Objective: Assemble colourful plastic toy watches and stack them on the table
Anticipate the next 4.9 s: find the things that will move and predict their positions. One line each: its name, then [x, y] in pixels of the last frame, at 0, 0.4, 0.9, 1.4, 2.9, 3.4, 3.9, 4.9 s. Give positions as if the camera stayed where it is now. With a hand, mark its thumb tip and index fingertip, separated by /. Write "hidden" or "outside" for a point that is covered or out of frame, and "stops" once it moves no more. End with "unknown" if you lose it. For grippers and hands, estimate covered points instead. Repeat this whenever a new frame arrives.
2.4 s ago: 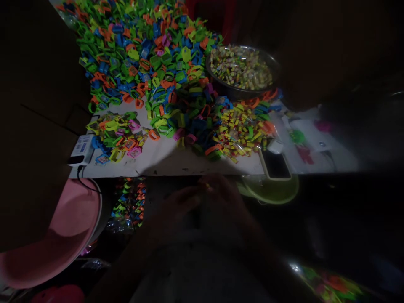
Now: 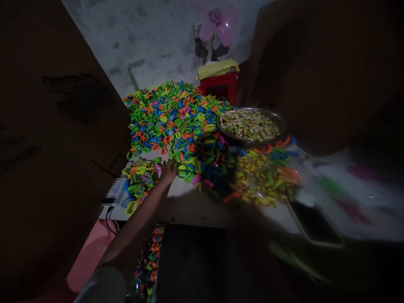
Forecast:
green toy watch: hidden hidden hidden [198, 208] [198, 230] [211, 245] [207, 260] [179, 217]
bunch of green and yellow toy watches: [185, 171] [188, 173] [194, 170] [194, 174] stops
left hand: [174, 165]/[170, 160] [180, 161]/[181, 159] [191, 173]/[191, 170] [180, 197]/[167, 184] [192, 217]/[197, 216] [217, 252]/[213, 237] [222, 271]/[212, 252] [190, 218]/[185, 217]
right hand: [233, 227]/[234, 217] [242, 224]/[241, 211] [246, 224]/[244, 206] unknown

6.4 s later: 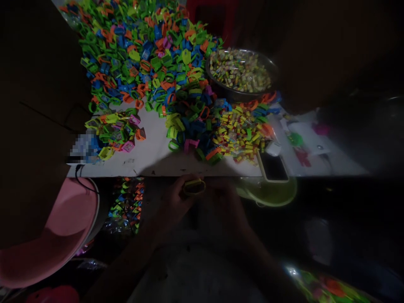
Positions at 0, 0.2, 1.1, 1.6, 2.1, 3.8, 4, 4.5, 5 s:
yellow toy watch: [194, 186] [193, 189] [102, 152] [76, 150] stops
green toy watch: [174, 146] [174, 146] [174, 146] [173, 156] [186, 180] hidden hidden hidden hidden
orange toy watch: [213, 153] [213, 153] [213, 153] [213, 153] [213, 153] [213, 153] [213, 152] [200, 138] [200, 174]
small yellow insert: hidden hidden hidden [216, 179] [200, 186] hidden hidden hidden hidden
left hand: [202, 194]/[199, 179] [201, 193]/[197, 180] [136, 139]/[128, 127] [178, 160]/[176, 149] [193, 185]/[187, 171] [204, 156]/[204, 147] [216, 156]/[212, 152] [196, 137]/[196, 147] [197, 177]/[197, 176]
right hand: [213, 192]/[210, 187] [208, 193]/[204, 193] [245, 165]/[250, 161] [217, 181]/[219, 179] [204, 187]/[203, 186] [233, 166]/[237, 164] [231, 169]/[237, 164] [221, 169]/[223, 159] [214, 174]/[208, 169]

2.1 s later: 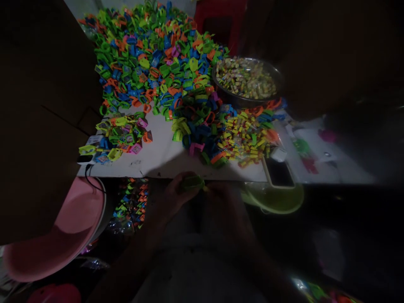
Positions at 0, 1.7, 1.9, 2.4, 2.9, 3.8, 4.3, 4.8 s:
orange toy watch: [217, 157] [217, 157] [218, 156] [206, 142] [206, 177] [201, 196] [198, 193] [194, 197]
left hand: [199, 188]/[192, 174] [209, 159]/[209, 151] [221, 160]/[217, 156] [202, 141]/[202, 150] [202, 180]/[203, 179] [194, 199]/[190, 198] [193, 197]/[191, 192] [199, 201]/[199, 192]
right hand: [209, 190]/[208, 189] [237, 171]/[242, 169] [236, 173]/[242, 169] [226, 174]/[228, 164] [219, 177]/[213, 172] [205, 196]/[201, 199] [200, 197]/[195, 192] [198, 199]/[190, 196]

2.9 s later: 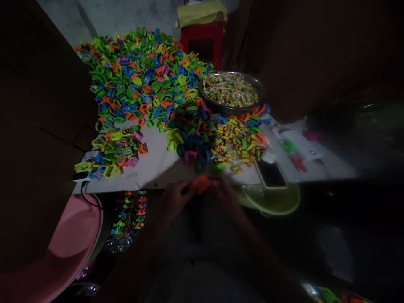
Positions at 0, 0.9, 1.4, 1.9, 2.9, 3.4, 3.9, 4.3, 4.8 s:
orange toy watch: [200, 184] [196, 204] [193, 201] [190, 206] [190, 209] [192, 205] [190, 198] [189, 197] [187, 205]
left hand: [197, 188]/[198, 187] [190, 207]/[186, 207] [189, 205]/[187, 201] [195, 209]/[195, 200] [189, 211]/[193, 216] [192, 210]/[195, 205] [196, 204]/[183, 185] [195, 205]/[187, 193] [203, 216]/[192, 200]
right hand: [213, 184]/[207, 179] [201, 204]/[197, 207] [196, 205]/[191, 200] [195, 207]/[186, 205] [193, 208]/[186, 209] [200, 202]/[195, 197] [232, 175]/[236, 174] [202, 208]/[197, 206] [206, 209]/[202, 205]

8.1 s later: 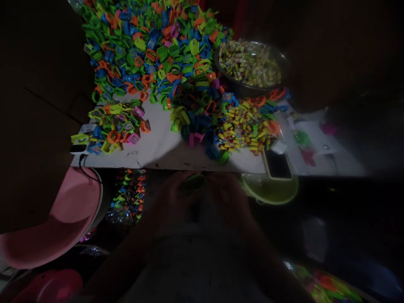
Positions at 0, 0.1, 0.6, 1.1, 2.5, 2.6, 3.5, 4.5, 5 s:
green toy watch: [193, 182] [192, 182] [190, 189] hidden [137, 152] stops
blue toy watch: [213, 152] [213, 152] [213, 152] [213, 152] [195, 169] [199, 169] [199, 181] [142, 138] hidden
left hand: [201, 190]/[199, 174] [202, 190]/[200, 176] [200, 195]/[198, 185] unknown
right hand: [213, 184]/[209, 183] [212, 185]/[207, 185] [207, 194]/[204, 198] [236, 162]/[238, 153] [235, 157]/[231, 155] unknown

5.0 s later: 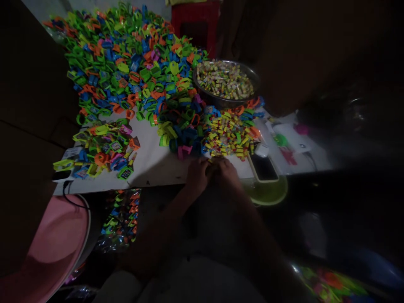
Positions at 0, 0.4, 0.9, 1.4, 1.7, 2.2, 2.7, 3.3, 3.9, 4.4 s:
green toy watch: [211, 168] [187, 180] [175, 186] [177, 188] [177, 190] [174, 193] [174, 194] [168, 191] hidden hidden
pink toy watch: [184, 151] [184, 151] [184, 151] [184, 151] [184, 151] [184, 151] [184, 151] [184, 151] [184, 151] [172, 163]
left hand: [212, 169]/[211, 166] [194, 183]/[187, 170] [186, 187]/[183, 175] [187, 190]/[185, 176] [188, 191]/[186, 178] [186, 194]/[185, 180] [185, 198]/[184, 182] [174, 189]/[176, 182] [176, 155]/[173, 150] [176, 167]/[172, 164]
right hand: [218, 170]/[214, 161] [210, 164]/[210, 161] [213, 169]/[208, 163] [206, 174]/[202, 173] [199, 186]/[198, 183] [198, 189]/[194, 188] [194, 195]/[190, 195] [186, 193]/[186, 186] [219, 158]/[221, 154] [216, 162]/[218, 159]

